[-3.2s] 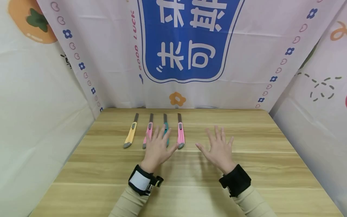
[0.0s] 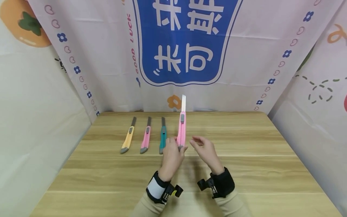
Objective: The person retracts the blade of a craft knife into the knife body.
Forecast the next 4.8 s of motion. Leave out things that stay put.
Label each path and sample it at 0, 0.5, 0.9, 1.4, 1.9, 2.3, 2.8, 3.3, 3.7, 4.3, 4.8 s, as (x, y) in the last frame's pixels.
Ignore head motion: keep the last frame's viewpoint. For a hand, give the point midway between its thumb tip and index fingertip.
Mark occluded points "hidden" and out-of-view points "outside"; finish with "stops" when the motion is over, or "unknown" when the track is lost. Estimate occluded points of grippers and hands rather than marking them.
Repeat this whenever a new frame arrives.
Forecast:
light pink craft knife: (182, 129) (187, 130) (189, 132) (191, 130) (190, 132) (196, 140) (199, 146) stops
left hand: (177, 143) (183, 146) (186, 147) (187, 151) (188, 154) (192, 163) (192, 170) (192, 173) (192, 172) (192, 170) (191, 169)
right hand: (186, 138) (186, 137) (187, 139) (190, 139) (189, 138) (194, 134) (194, 133) (193, 135) (192, 135) (189, 136) (189, 136)

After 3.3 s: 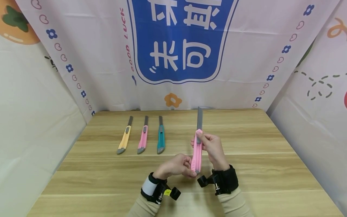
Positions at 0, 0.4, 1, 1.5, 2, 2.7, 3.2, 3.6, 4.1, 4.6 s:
light pink craft knife: (197, 148) (197, 148) (196, 147) (195, 147) (195, 147) (195, 146) (194, 144) stops
left hand: (191, 173) (190, 172) (190, 170) (190, 169) (190, 170) (189, 168) (188, 166) stops

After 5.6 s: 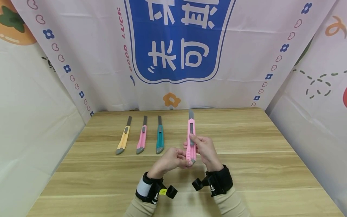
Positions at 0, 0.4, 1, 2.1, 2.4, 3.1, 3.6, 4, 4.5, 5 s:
light pink craft knife: (191, 140) (191, 140) (190, 138) (192, 137) (193, 136) (192, 135) (190, 134) (191, 135) (190, 134) (188, 133)
left hand: (187, 161) (186, 160) (186, 158) (188, 158) (187, 157) (187, 157) (186, 155) stops

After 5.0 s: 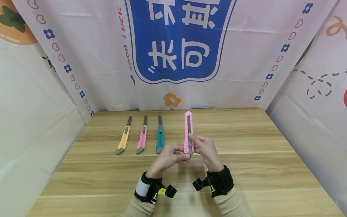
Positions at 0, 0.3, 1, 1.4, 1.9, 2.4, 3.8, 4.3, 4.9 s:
light pink craft knife: (189, 133) (190, 133) (190, 133) (189, 132) (190, 133) (190, 132) (191, 132) (183, 131) (178, 135)
left hand: (184, 155) (184, 155) (185, 154) (185, 153) (185, 154) (186, 153) (185, 144) (178, 142) (175, 148)

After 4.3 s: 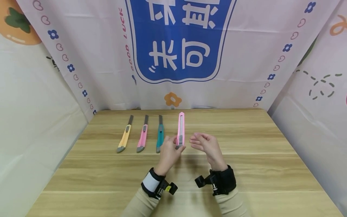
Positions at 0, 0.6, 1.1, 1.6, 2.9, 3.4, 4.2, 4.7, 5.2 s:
light pink craft knife: (181, 130) (177, 134) (177, 136) stops
left hand: (177, 141) (174, 148) (173, 149) (172, 148) (166, 140) (157, 143) (158, 149) (158, 148) (159, 143)

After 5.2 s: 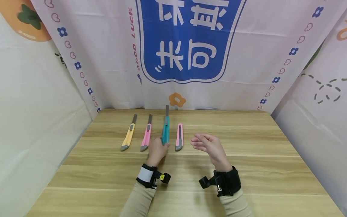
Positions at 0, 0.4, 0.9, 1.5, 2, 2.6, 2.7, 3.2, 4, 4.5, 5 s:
teal craft knife: (166, 130) (177, 127) (186, 127) (200, 138) (201, 143) (202, 143) (202, 142) (202, 146) (202, 148) (201, 147) (199, 147)
left hand: (163, 142) (172, 139) (180, 142) (192, 154) (198, 162) (195, 165) (195, 166) (197, 169) stops
right hand: (190, 135) (190, 134) (193, 132) (199, 128) (198, 130) (199, 129) (199, 130) (196, 132) (195, 133) (193, 134) (192, 134)

